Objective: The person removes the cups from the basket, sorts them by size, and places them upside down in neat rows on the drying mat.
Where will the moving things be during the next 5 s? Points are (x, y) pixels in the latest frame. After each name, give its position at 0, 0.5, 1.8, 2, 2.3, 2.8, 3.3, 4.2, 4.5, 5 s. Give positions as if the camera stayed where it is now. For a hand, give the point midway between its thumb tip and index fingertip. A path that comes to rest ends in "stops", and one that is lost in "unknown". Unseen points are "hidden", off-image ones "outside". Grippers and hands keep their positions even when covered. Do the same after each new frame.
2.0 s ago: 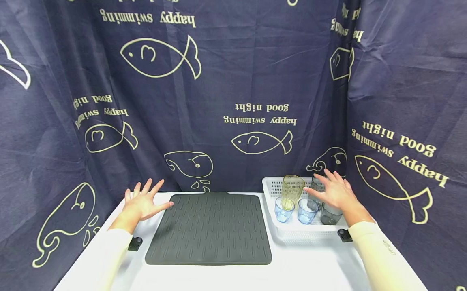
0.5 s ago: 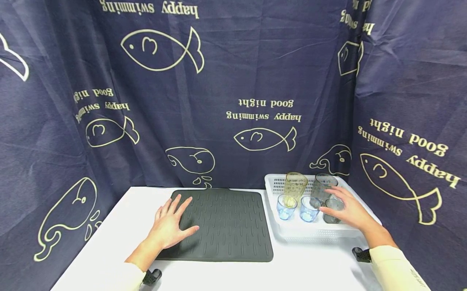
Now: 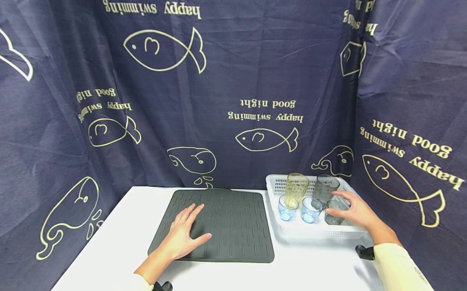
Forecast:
short gray translucent cup: (336, 210) (336, 210) (335, 211) (334, 211) (336, 211) (336, 208) (327, 205) (308, 207) (297, 208) (285, 211)
left hand: (207, 221) (218, 228) (227, 235) (228, 234) (229, 232) (237, 228) (238, 226) (242, 225) (243, 225) (246, 225)
right hand: (332, 203) (335, 206) (339, 211) (338, 211) (338, 209) (338, 206) (330, 205) (308, 206) (298, 206) (286, 211)

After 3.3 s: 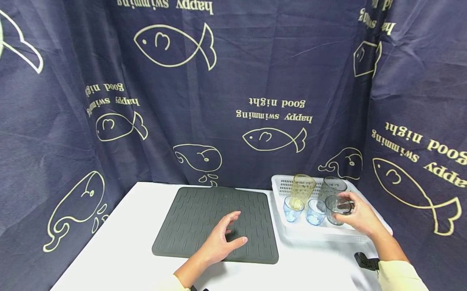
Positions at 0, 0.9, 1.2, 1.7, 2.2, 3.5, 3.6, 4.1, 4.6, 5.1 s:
short gray translucent cup: (337, 209) (318, 209) (306, 210) (294, 213) (281, 216) (260, 221) (260, 221) (261, 219) (252, 223) (249, 226)
left hand: (244, 226) (247, 225) (249, 225) (252, 225) (255, 223) (257, 220) (257, 220) (253, 220) (244, 223) (240, 226)
right hand: (337, 207) (316, 208) (305, 208) (293, 212) (280, 216) (260, 224) (259, 224) (258, 222) (257, 223) (253, 226)

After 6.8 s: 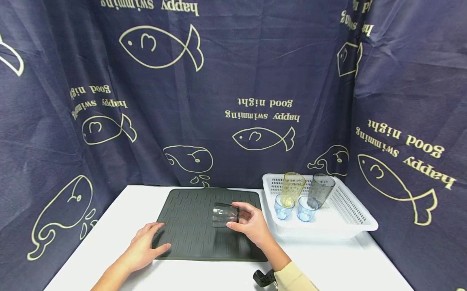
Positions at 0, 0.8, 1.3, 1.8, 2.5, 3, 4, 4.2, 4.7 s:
short gray translucent cup: (225, 215) (216, 208) (210, 205) (204, 202) (196, 201) (189, 203) (185, 204) stops
right hand: (230, 216) (221, 207) (214, 203) (207, 200) (198, 199) (190, 199) (184, 202) stops

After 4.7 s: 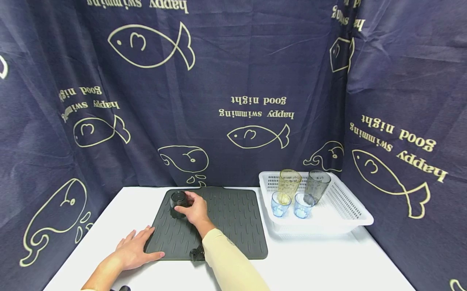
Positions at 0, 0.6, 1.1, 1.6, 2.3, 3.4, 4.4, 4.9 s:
right hand: (179, 202) (182, 203) (195, 208) (211, 216) (243, 230) (288, 226) (318, 200) (316, 193)

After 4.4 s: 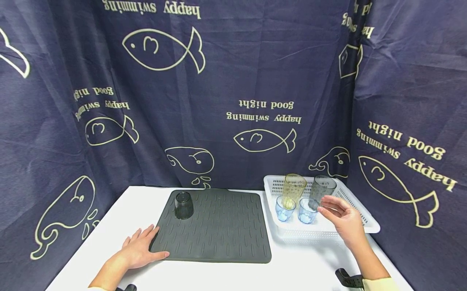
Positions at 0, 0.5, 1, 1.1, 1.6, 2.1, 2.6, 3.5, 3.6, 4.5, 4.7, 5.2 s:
right hand: (324, 205) (321, 198) (317, 201) (317, 201) (314, 204) (313, 206) (312, 208) (310, 209) (310, 209) (311, 205) stops

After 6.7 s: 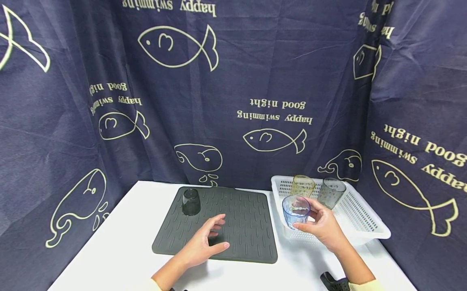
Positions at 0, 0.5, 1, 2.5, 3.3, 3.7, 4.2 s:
small blue translucent cup: (296, 212) (282, 218) (271, 224) (255, 230) (256, 230) (254, 230) (250, 232)
left hand: (228, 230) (233, 231) (240, 233) (248, 230) (248, 232) (245, 232) (239, 234)
right hand: (298, 213) (285, 221) (274, 227) (254, 233) (252, 233) (257, 230) (256, 234)

